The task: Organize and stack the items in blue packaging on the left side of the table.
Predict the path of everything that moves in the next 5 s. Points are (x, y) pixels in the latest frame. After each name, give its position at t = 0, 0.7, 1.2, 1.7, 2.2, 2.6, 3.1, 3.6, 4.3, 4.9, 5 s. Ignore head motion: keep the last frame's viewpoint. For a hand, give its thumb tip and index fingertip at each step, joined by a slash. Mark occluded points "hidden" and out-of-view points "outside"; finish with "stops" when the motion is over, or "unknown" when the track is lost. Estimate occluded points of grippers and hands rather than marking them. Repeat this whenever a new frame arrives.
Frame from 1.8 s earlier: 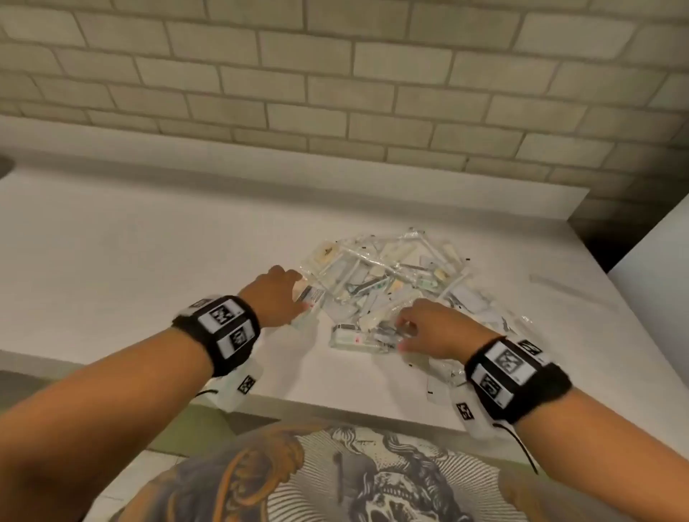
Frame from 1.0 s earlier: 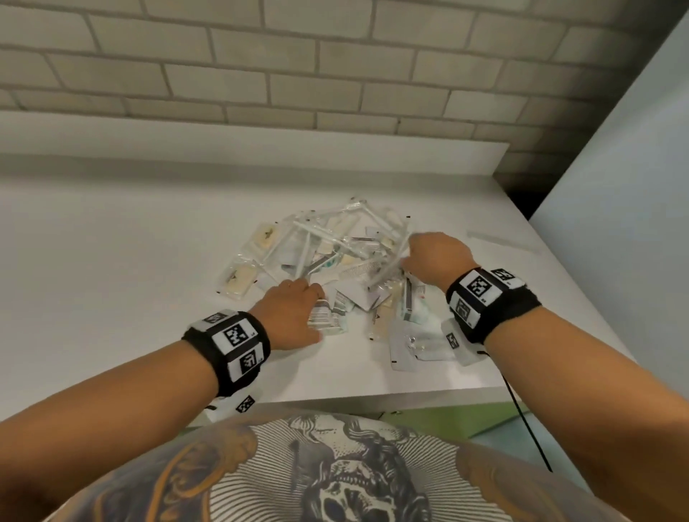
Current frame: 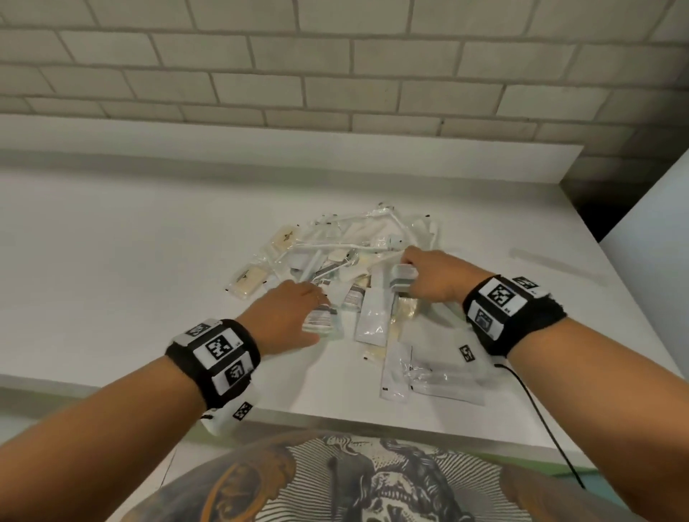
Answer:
teal and white wipes pack: (321, 320) (303, 308) (225, 257) (186, 260) (175, 267) (180, 258) (183, 267) (185, 274) (188, 277) stops
teal and white wipes pack: (403, 278) (341, 280) (270, 209) (230, 258) (168, 285) (196, 274) (206, 246) (184, 263) (186, 264) (189, 272) (190, 272)
teal and white wipes pack: hidden hidden hidden hidden (113, 212) (113, 212) (135, 223) (154, 232) (142, 219) (88, 234) (89, 234)
teal and white wipes pack: hidden hidden hidden hidden (245, 243) hidden hidden hidden hidden (254, 264) (256, 255)
left hand: (321, 333)/(332, 302) (303, 321)/(317, 294) (223, 269)/(230, 242) (179, 283)/(187, 246) (177, 246)/(177, 257) (176, 236)/(183, 244) (168, 281)/(186, 241) (173, 278)/(178, 259) (178, 278)/(178, 258) (177, 276)/(183, 254) (178, 275)/(183, 253)
right hand: (393, 290)/(400, 271) (353, 297)/(343, 270) (274, 225)/(286, 208) (231, 273)/(253, 250) (174, 293)/(181, 274) (210, 255)/(219, 265) (212, 257)/(215, 240) (233, 273)/(242, 240) (231, 251)/(234, 233) (259, 273)/(283, 234) (274, 282)/(289, 238)

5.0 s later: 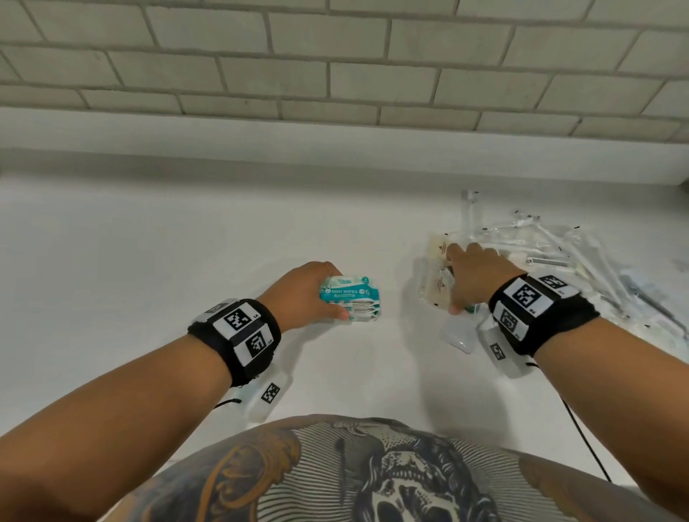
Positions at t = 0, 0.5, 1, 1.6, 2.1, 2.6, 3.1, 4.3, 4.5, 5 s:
teal and white wipes pack: (360, 316) (359, 316) (358, 316) (360, 315) (348, 317) (348, 267) (350, 265) (354, 287) (348, 282) (309, 210)
teal and white wipes pack: (358, 308) (358, 308) (357, 307) (357, 308) (348, 308) (348, 278) (351, 276) (354, 279) (348, 274) (308, 202)
teal and white wipes pack: (350, 291) (349, 290) (347, 291) (337, 296) (344, 302) (347, 290) (351, 287) (353, 270) (348, 264) (306, 187)
teal and white wipes pack: (456, 288) (401, 276) (383, 251) (344, 275) (346, 285) (352, 303) (352, 302) (354, 255) (350, 250) (308, 178)
left hand: (349, 312)/(342, 284) (348, 314)/(342, 286) (348, 316)/(342, 284) (350, 318)/(341, 283) (341, 275)/(327, 284) (344, 321)/(319, 251) (354, 319)/(326, 263) (339, 247)/(336, 266) (335, 240)/(332, 259) (297, 173)/(296, 191)
right hand: (453, 315)/(452, 260) (414, 264)/(411, 273) (401, 263)/(374, 243) (357, 291)/(345, 248) (355, 270)/(373, 296) (363, 327)/(371, 245) (355, 321)/(372, 262) (365, 254)/(371, 270) (356, 246)/(364, 262) (310, 173)/(319, 190)

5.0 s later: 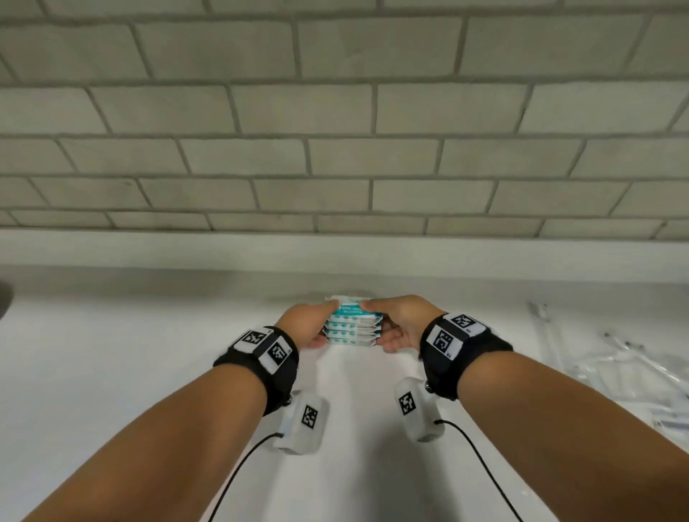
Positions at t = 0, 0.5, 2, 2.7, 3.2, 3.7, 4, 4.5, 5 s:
teal and white wipes pack: (352, 341) (347, 283) stops
teal and white wipes pack: (352, 334) (347, 277) stops
teal and white wipes pack: (353, 325) (347, 270) stops
teal and white wipes pack: (353, 311) (346, 258) stops
teal and white wipes pack: hidden hidden hidden hidden (672, 483) outside outside outside outside
left hand: (339, 301)/(338, 320) (335, 250)/(335, 270) (480, 349)/(480, 341) (679, 473)/(674, 467) outside/(628, 446) outside outside outside outside
right hand: (357, 307)/(365, 320) (350, 253)/(356, 265) (498, 374)/(488, 376) outside/(684, 430) outside/(682, 422) outside outside outside outside

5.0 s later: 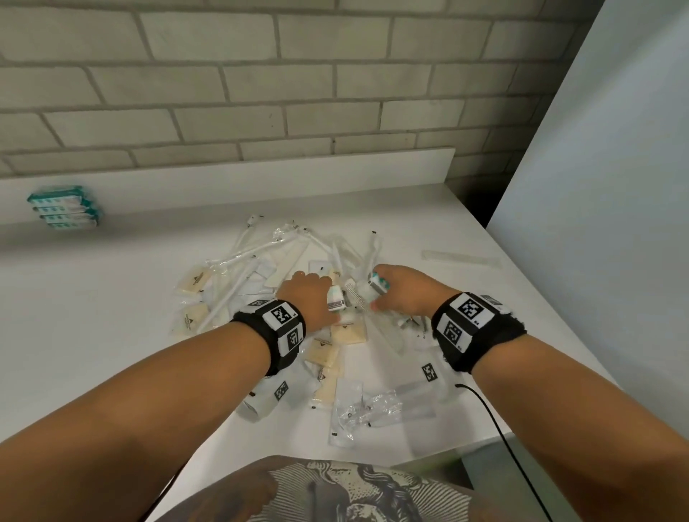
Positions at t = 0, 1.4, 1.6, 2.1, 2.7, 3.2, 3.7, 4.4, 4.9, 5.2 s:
teal and white wipes pack: (336, 298) (90, 347) (50, 338) (41, 351) (76, 365) (83, 369) (92, 363) stops
teal and white wipes pack: (375, 286) (160, 314) (84, 352) (109, 354) (88, 323) (76, 354) (85, 348) (81, 351) (91, 353) (94, 352)
teal and white wipes pack: hidden hidden hidden hidden hidden (179, 315) (174, 333) (85, 325) (84, 339) (87, 337)
teal and white wipes pack: hidden hidden hidden hidden hidden hidden (200, 315) (151, 345) (144, 329) (149, 336)
left hand: (340, 314)/(326, 294) (80, 373)/(70, 330) (48, 324)/(46, 345) (31, 362)/(19, 374) (64, 381)/(80, 327) (72, 378)/(79, 350) (80, 371)/(85, 344) (80, 375)/(85, 336) (86, 361)/(85, 338) (88, 362)/(87, 338)
right hand: (374, 303)/(372, 276) (187, 326)/(174, 272) (115, 339)/(102, 302) (126, 325)/(146, 338) (96, 338)/(107, 312) (183, 328)/(207, 274) (202, 347)/(207, 302) (87, 341)/(109, 320) (155, 351)/(169, 323) (156, 330)/(168, 327)

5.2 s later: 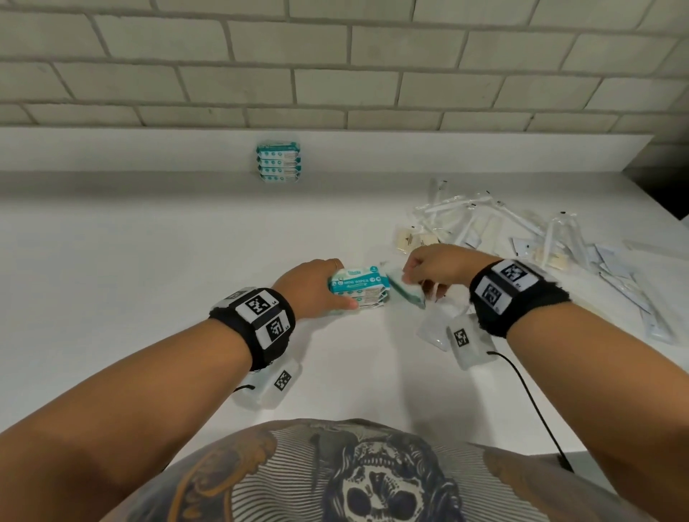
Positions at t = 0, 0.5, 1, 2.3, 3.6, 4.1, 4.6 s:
teal and white wipes pack: (367, 301) (367, 303) (356, 306) (359, 256) stops
teal and white wipes pack: (366, 294) (366, 296) (357, 298) (357, 268) (363, 270) stops
teal and white wipes pack: (405, 286) (401, 265) (361, 274) (359, 296) (365, 295) stops
left hand: (358, 302)/(344, 281) (357, 308)/(342, 276) (336, 255)/(323, 269) (355, 297)/(322, 236) (361, 314)/(340, 247) (362, 314)/(332, 249) (362, 312)/(333, 253)
right hand: (408, 282)/(412, 281) (409, 276)/(412, 259) (365, 235)/(375, 239) (375, 319)/(389, 243) (375, 315)/(374, 242) (375, 315)/(396, 250) (373, 310)/(377, 243)

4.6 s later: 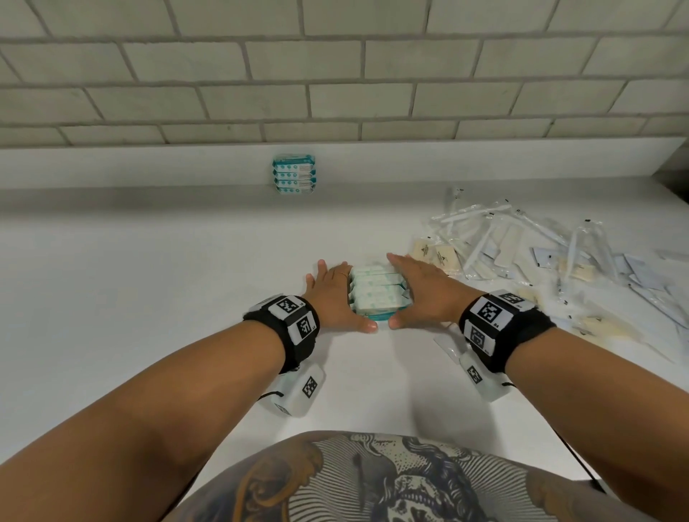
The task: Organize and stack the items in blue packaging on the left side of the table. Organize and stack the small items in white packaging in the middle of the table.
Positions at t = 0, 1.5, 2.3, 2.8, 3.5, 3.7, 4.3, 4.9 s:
teal and white wipes pack: (376, 271) (313, 243) (295, 201) stops
teal and white wipes pack: (378, 282) (312, 236) (294, 194) stops
teal and white wipes pack: (380, 293) (311, 228) (293, 186) stops
teal and white wipes pack: (382, 307) (311, 214) (292, 172) stops
small white sachet: hidden hidden hidden hidden hidden hidden (481, 323) (546, 308)
flat clear white packet: hidden hidden hidden hidden hidden hidden (562, 355) (601, 281)
left hand: (377, 326)/(348, 265) (297, 198)/(300, 229) (255, 150)/(277, 182) (259, 148)/(296, 169) (328, 202)/(321, 199) (407, 245)/(399, 241) (480, 350)/(460, 305) (551, 325)/(517, 312)
right hand: (388, 324)/(391, 255) (313, 212)/(322, 228) (307, 157)/(311, 177) (311, 167)/(294, 173) (362, 230)/(359, 238) (459, 246)/(449, 245) (545, 337)/(548, 317) (610, 289)/(592, 270)

